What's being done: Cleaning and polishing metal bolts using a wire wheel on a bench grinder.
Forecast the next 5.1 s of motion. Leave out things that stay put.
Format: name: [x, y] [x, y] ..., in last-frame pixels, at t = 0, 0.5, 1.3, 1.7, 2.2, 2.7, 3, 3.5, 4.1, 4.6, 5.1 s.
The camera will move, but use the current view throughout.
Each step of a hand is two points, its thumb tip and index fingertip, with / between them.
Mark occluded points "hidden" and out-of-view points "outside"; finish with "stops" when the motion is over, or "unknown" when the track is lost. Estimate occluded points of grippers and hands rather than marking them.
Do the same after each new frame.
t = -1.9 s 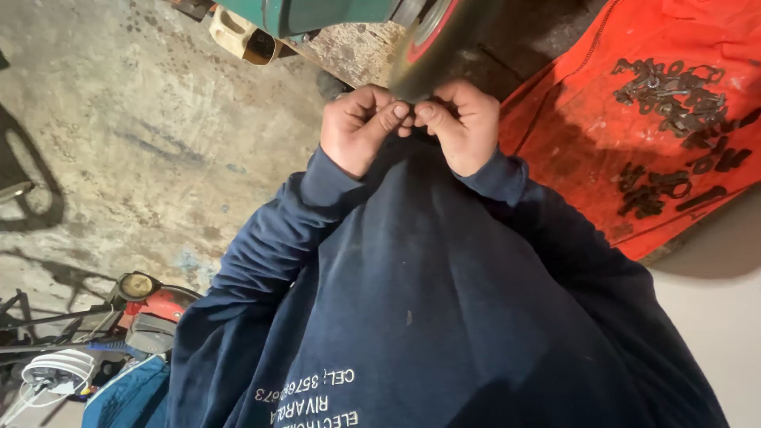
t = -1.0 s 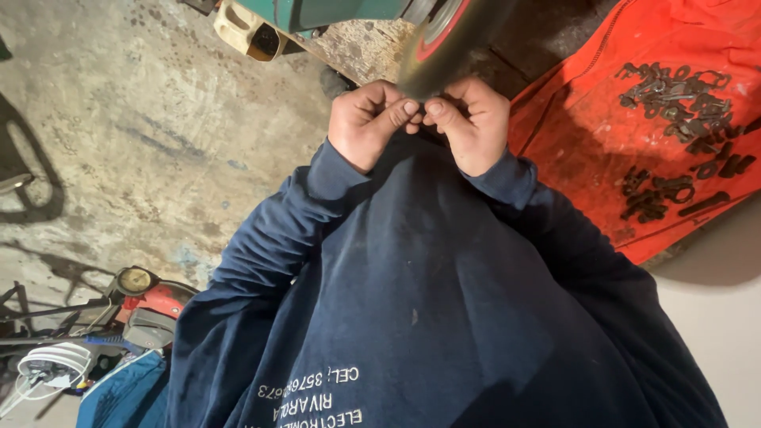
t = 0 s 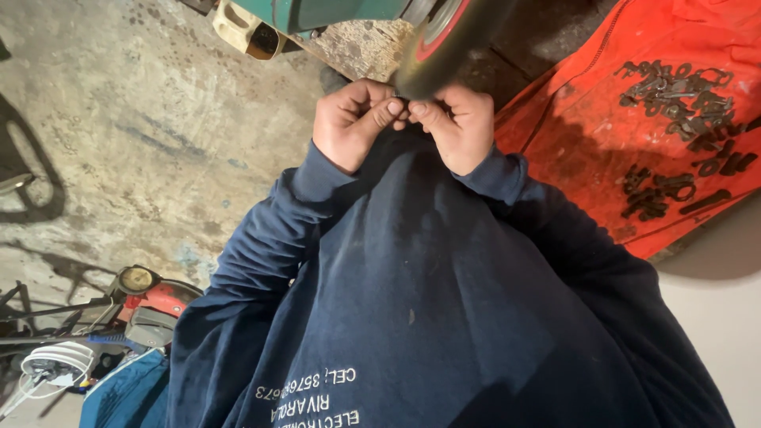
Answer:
small metal bolt: [403, 101] [416, 101] [409, 100] [404, 100] [419, 104] [405, 102] [411, 105] [412, 105] [411, 102] [411, 104] [404, 98]
right hand: [416, 102]/[415, 103] [424, 97]/[428, 97] [420, 102]/[422, 102] [420, 102]/[416, 100] [431, 103]/[427, 98] [415, 107]/[417, 106] [405, 116]/[411, 109] [407, 113]/[407, 113] [411, 113]/[412, 124] [420, 109]/[405, 124] [399, 117]/[415, 103]

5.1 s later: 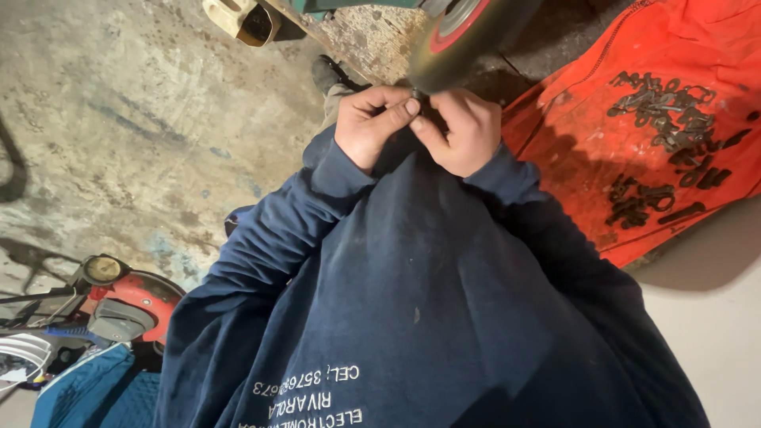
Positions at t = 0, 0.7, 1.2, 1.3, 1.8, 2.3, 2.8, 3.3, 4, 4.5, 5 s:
small metal bolt: [419, 95] [429, 101] [429, 98] [430, 98] [428, 97] [436, 129] hidden hidden hidden hidden hidden
left hand: [411, 105]/[419, 101] [417, 102]/[420, 100] [419, 103]/[416, 100] [419, 103]/[418, 102] [421, 107]/[418, 107] [437, 140]/[440, 121] [426, 132]/[424, 113] [442, 152]/[439, 143] [526, 167]/[531, 156] [504, 196]/[503, 182] [530, 161]/[536, 145]
right hand: [413, 114]/[429, 102] [424, 109]/[426, 114] [434, 107]/[417, 115] [433, 108]/[416, 116] [424, 111]/[415, 114] [436, 134]/[442, 117] [570, 10]/outside outside [683, 159]/[689, 151] [664, 106]/[687, 103] [562, 157]/[573, 143]

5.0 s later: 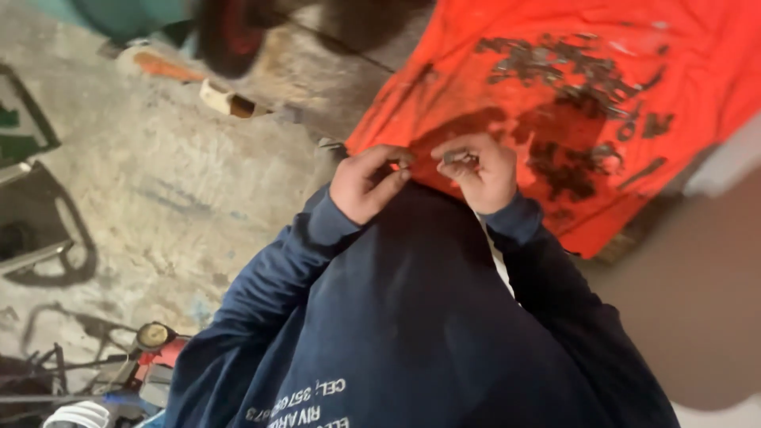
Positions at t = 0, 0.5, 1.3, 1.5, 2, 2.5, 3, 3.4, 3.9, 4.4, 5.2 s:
small metal bolt: [453, 157] [314, 146] [313, 109] [310, 109] [310, 111] [308, 114] [305, 131] [289, 117] stops
left hand: [405, 174]/[409, 159] [299, 155]/[296, 147] [298, 112]/[307, 117] [294, 111]/[303, 117] [294, 112]/[304, 120] [293, 117]/[301, 122] [295, 139]/[301, 125] [285, 129]/[292, 117] [285, 124]/[291, 117] [283, 124]/[288, 118] [281, 120]/[289, 115]
right hand: [442, 163]/[450, 149] [327, 153]/[326, 144] [323, 112]/[323, 116] [321, 112]/[323, 117] [322, 115]/[323, 119] [318, 120]/[320, 125] [312, 139]/[317, 129] [293, 125]/[293, 117] [286, 118]/[288, 116] [292, 118]/[294, 118] [292, 112]/[294, 114]

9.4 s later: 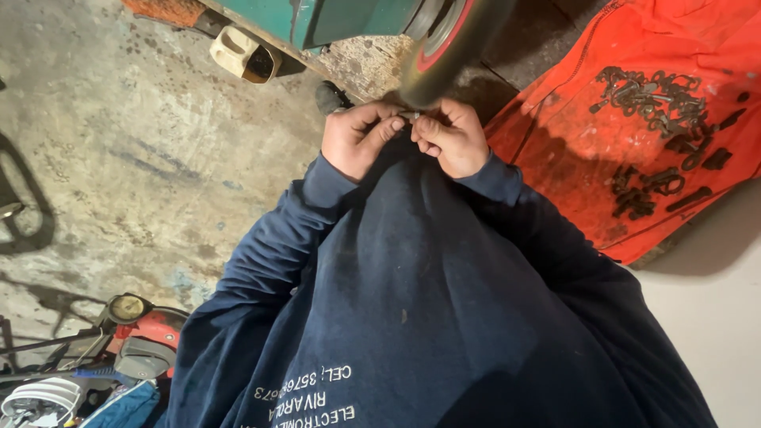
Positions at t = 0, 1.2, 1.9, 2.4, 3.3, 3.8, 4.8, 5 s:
right hand: [424, 119]/[419, 118] [438, 102]/[436, 109] [434, 103]/[427, 115] [436, 106]/[424, 114] [437, 103]/[432, 106] [435, 108]/[426, 113] [440, 104]/[435, 111] [439, 104]/[432, 108]

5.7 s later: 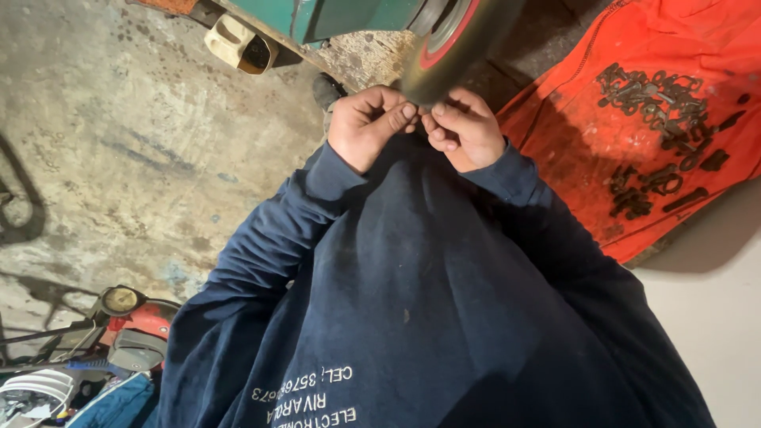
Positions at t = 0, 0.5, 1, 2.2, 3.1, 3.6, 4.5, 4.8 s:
right hand: [440, 107]/[433, 105] [438, 101]/[430, 102] [439, 101]/[429, 109] [435, 96]/[426, 102] [433, 94]/[423, 102] [438, 95]/[428, 100] [426, 118]/[415, 121] [418, 107]/[403, 121]

